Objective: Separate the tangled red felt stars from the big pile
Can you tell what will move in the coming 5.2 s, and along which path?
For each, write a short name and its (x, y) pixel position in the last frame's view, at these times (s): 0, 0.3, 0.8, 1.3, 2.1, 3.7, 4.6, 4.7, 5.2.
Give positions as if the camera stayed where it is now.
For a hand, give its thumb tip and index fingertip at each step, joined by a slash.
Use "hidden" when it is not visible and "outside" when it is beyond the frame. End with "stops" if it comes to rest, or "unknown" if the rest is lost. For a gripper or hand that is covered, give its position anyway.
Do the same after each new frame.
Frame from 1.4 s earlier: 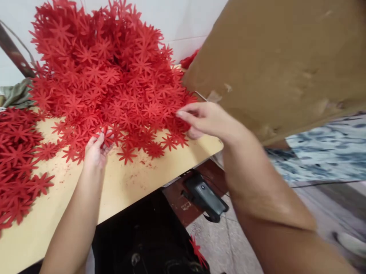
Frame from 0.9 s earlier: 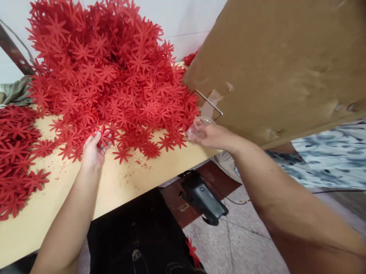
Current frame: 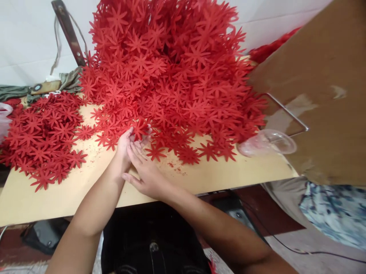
small stack of red felt stars: (140, 129) (140, 127) (135, 126) (140, 126) (135, 128) (151, 121) (136, 130) (135, 131) (142, 128)
left hand: (134, 126)/(143, 126) (133, 123)/(137, 124) (130, 122)/(128, 119) (138, 124)/(137, 122) (128, 120)/(127, 127) (129, 119)/(124, 115) (126, 120)/(125, 122) (122, 119)/(119, 119) (146, 128)/(145, 123)
right hand: (124, 174)/(123, 149) (138, 130)/(143, 119) (135, 124)/(134, 125) (135, 128)/(130, 127) (141, 122)/(141, 124) (158, 108)/(146, 116) (137, 125)/(139, 130) (136, 126)/(140, 129) (149, 114)/(146, 125)

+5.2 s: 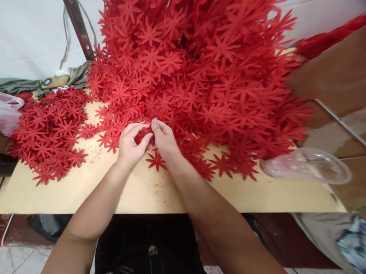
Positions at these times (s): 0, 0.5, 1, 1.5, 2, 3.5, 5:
small stack of red felt stars: (144, 132) (134, 130) (133, 125) (143, 127) stops
left hand: (149, 133)/(148, 127) (125, 121)/(124, 123) (131, 123)/(126, 121) (145, 126)/(140, 120) (141, 125)/(135, 117) (134, 119)/(135, 130) (127, 123)/(124, 125)
right hand: (152, 119)/(150, 129) (138, 126)/(145, 132) (139, 127)/(142, 125) (142, 127)/(145, 128) (148, 123)/(148, 122) (141, 132)/(142, 121) (146, 121)/(151, 131)

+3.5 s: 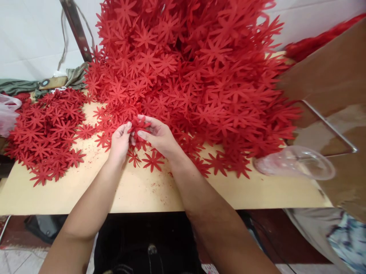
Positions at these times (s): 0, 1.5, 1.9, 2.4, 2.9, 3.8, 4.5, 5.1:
small stack of red felt stars: (137, 127) (139, 126) (141, 130) (141, 132) (146, 128) stops
left hand: (132, 120)/(133, 130) (125, 123)/(122, 125) (130, 131)/(127, 128) (149, 131)/(141, 131) (143, 130)/(137, 133) (146, 128)/(139, 132) (144, 129)/(137, 133) (139, 127)/(136, 126)
right hand: (138, 132)/(140, 121) (144, 121)/(149, 131) (147, 120)/(151, 127) (149, 119)/(145, 130) (158, 113)/(157, 119) (145, 121)/(150, 129) (150, 119)/(150, 120) (159, 113)/(163, 129)

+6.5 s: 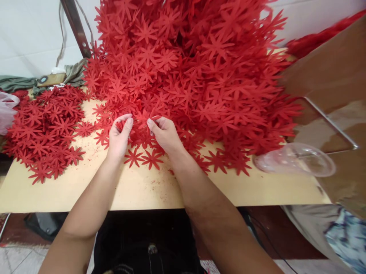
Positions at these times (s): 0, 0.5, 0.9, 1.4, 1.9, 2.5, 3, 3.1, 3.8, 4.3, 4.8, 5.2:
small stack of red felt stars: (141, 123) (136, 128) (141, 125) (137, 122) (137, 127) (140, 129) (141, 126) (143, 126) (138, 127) (137, 126) (140, 129) (141, 120)
right hand: (145, 117)/(149, 126) (139, 126)/(138, 120) (141, 120)/(144, 126) (140, 124)/(140, 130) (140, 125)/(142, 129) (146, 126)/(141, 126) (144, 127)/(141, 124) (144, 128)/(141, 126) (137, 127)/(139, 121) (134, 130)/(135, 124) (156, 111)/(157, 120) (142, 121)/(144, 128)

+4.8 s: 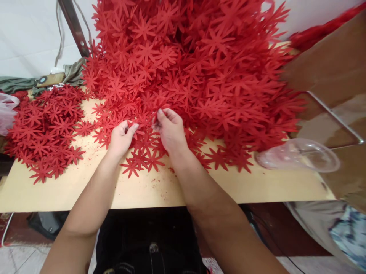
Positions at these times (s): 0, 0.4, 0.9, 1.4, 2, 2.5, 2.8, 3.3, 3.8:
small stack of red felt stars: (139, 128) (140, 119) (144, 121) (141, 125) (140, 129) (139, 127) (143, 129) (135, 127) (141, 123)
left hand: (140, 123)/(137, 127) (140, 123)/(136, 117) (120, 114)/(118, 120) (141, 125)/(138, 127) (138, 124)/(136, 128) (142, 125)/(139, 127) (144, 126)/(137, 129) (135, 119)/(130, 124) (134, 120)/(130, 132)
right hand: (155, 109)/(156, 118) (140, 119)/(143, 126) (148, 115)/(150, 116) (140, 122)/(145, 122) (150, 114)/(148, 106) (139, 124)/(143, 123) (154, 109)/(158, 115) (158, 107)/(159, 122) (144, 122)/(143, 124)

